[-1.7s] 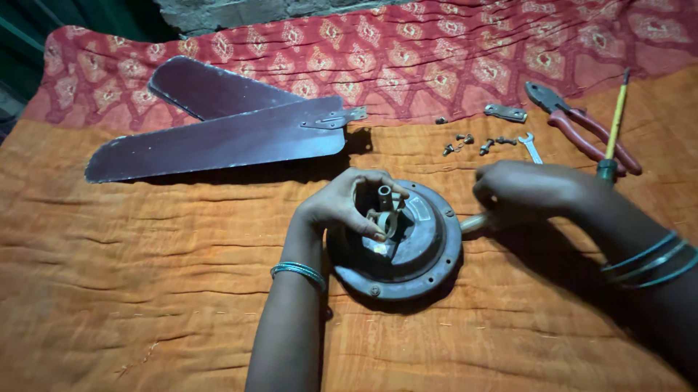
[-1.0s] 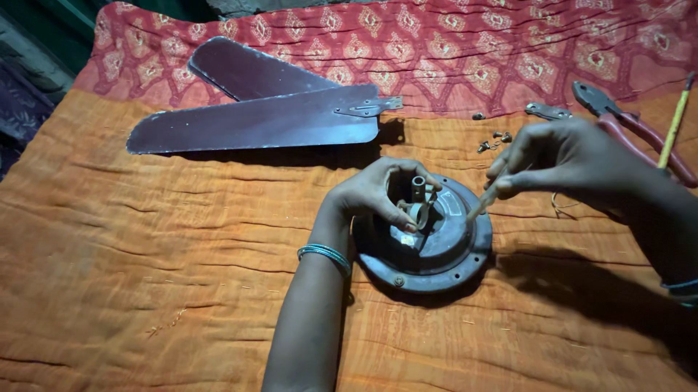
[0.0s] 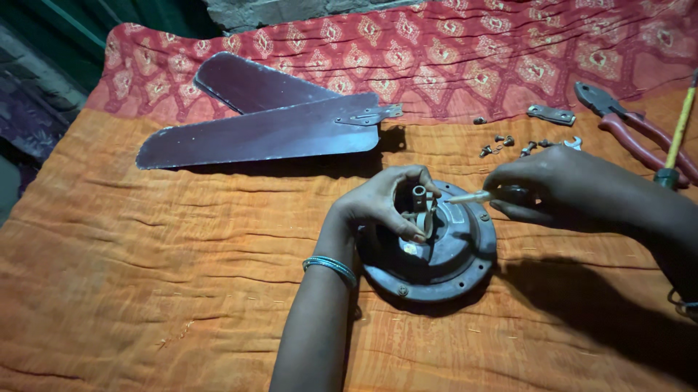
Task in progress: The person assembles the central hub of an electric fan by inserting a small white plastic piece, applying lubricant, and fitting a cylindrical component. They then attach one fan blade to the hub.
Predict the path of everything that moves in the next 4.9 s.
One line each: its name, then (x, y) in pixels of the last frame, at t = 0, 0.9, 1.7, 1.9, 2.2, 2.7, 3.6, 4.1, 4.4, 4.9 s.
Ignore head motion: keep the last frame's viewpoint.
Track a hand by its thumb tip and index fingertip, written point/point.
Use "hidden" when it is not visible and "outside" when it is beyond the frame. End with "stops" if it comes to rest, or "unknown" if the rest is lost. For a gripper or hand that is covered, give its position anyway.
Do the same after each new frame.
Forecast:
small translucent tester screwdriver: (485, 196) (478, 203) (478, 202) (477, 202) (471, 202) (476, 207) stops
right hand: (494, 214)/(485, 193) (487, 215)/(477, 199) (487, 213)/(476, 198) (484, 214)/(475, 199) (478, 217)/(467, 193) (477, 229)/(471, 202) (474, 230)/(471, 205) (472, 223)/(472, 206) (470, 223)/(465, 206) (472, 222)/(473, 207)

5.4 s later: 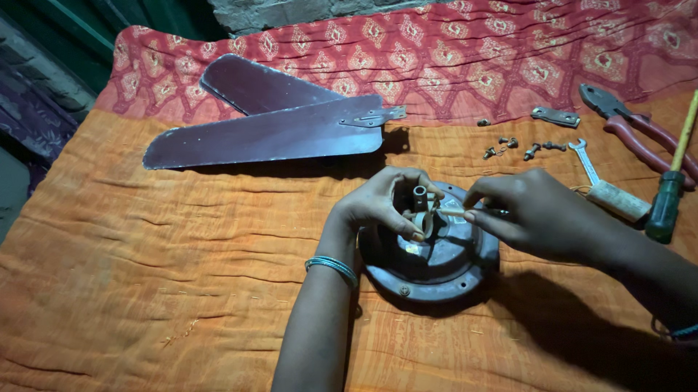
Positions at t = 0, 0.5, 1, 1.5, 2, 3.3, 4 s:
small translucent tester screwdriver: (473, 215) (465, 209) (475, 215) (461, 210) (476, 219) (461, 207) (484, 228)
right hand: (473, 221)/(467, 207) (484, 217)/(470, 206) (469, 234)/(470, 210) (468, 226)/(469, 208) (470, 213)/(467, 224) (477, 228)/(469, 207) (472, 213)/(460, 220)

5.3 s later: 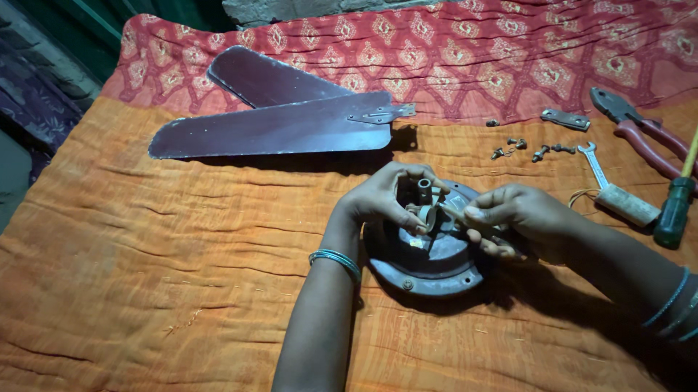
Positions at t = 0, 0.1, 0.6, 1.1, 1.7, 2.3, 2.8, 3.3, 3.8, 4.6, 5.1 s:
small translucent tester screwdriver: (483, 228) (484, 230) (468, 211) (471, 216) (476, 221) (458, 208) (479, 230) (473, 227) (456, 207) (472, 223) (476, 217)
right hand: (470, 215)/(469, 229) (470, 213)/(470, 232) (473, 227)/(474, 210) (467, 224)/(469, 213) (465, 234)/(471, 221) (483, 230)/(469, 203) (471, 213)/(463, 229) (451, 253)/(437, 221) (475, 233)/(461, 201) (467, 221)/(452, 229) (469, 230)/(468, 209)

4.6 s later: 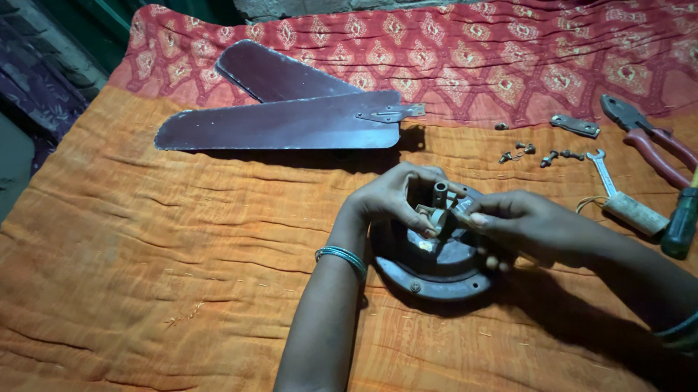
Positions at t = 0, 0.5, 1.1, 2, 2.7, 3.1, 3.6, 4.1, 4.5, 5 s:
small translucent tester screwdriver: (479, 225) (488, 218) (469, 211) (488, 210) (481, 212) (476, 215) (476, 215) (477, 214) (469, 213) (471, 219)
right hand: (474, 223)/(458, 231) (476, 233)/(476, 211) (481, 232)/(474, 210) (496, 221)/(486, 202) (481, 230)/(485, 217) (477, 230)/(479, 217) (478, 229)/(478, 215) (478, 229)/(475, 216) (494, 229)/(482, 208) (480, 213)/(471, 230)

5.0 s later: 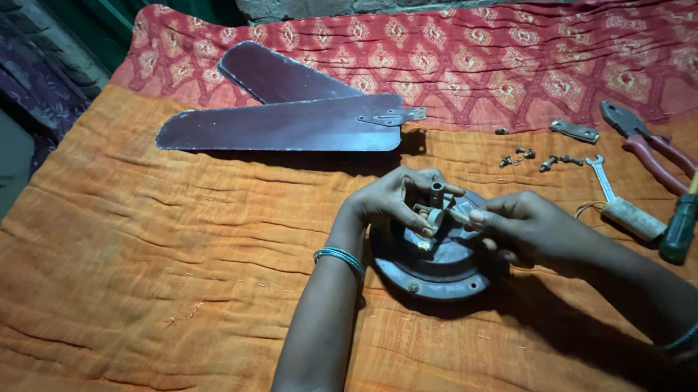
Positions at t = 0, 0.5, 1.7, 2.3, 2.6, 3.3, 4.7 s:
small translucent tester screwdriver: (470, 222) (482, 231) (626, 193) stops
white cylindrical capacitor with wires: (635, 219) (635, 219) (634, 222) (605, 215) (528, 193) (480, 209) (460, 227)
left hand: (426, 237)/(453, 206) (425, 240)/(455, 205) (425, 227)/(440, 199) (432, 218)/(431, 198) (432, 219)/(438, 194) (430, 221)/(436, 199) (440, 239)/(463, 200)
right hand: (478, 218)/(468, 235) (478, 211)/(479, 234) (613, 215)/(615, 188) (588, 204)/(604, 198) (544, 181)/(531, 175) (500, 194)/(482, 189) (481, 213)/(463, 206)

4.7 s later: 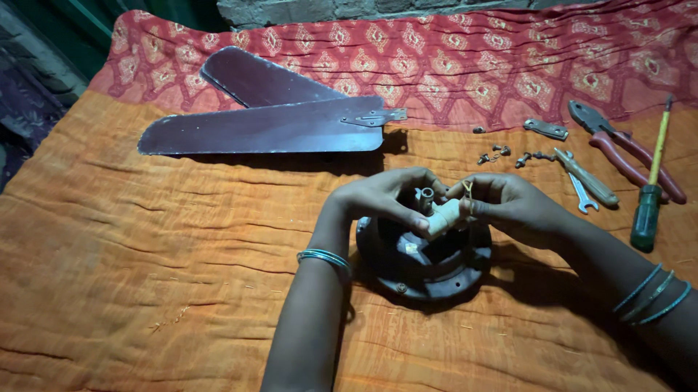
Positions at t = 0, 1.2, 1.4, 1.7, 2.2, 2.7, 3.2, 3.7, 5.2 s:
maroon fan blade with metal bracket: (267, 128) (267, 128) (267, 128) (267, 128) (267, 128) (260, 131) (318, 71) (242, 57) (566, 87)
left hand: (425, 231)/(446, 194) (394, 198)/(392, 178) (391, 187)/(381, 185) (373, 157)/(368, 172) (345, 148)/(351, 153) (339, 142)/(341, 149) (374, 125)/(383, 126) (348, 108)/(355, 118) (388, 232)/(357, 224)
right hand: (463, 206)/(446, 200) (466, 190)/(457, 187) (472, 183)/(467, 187) (468, 193)/(469, 192) (466, 193)/(465, 192) (466, 195)/(465, 194) (512, 146)/(481, 165) (478, 180)/(470, 190) (566, 129)/(554, 126)

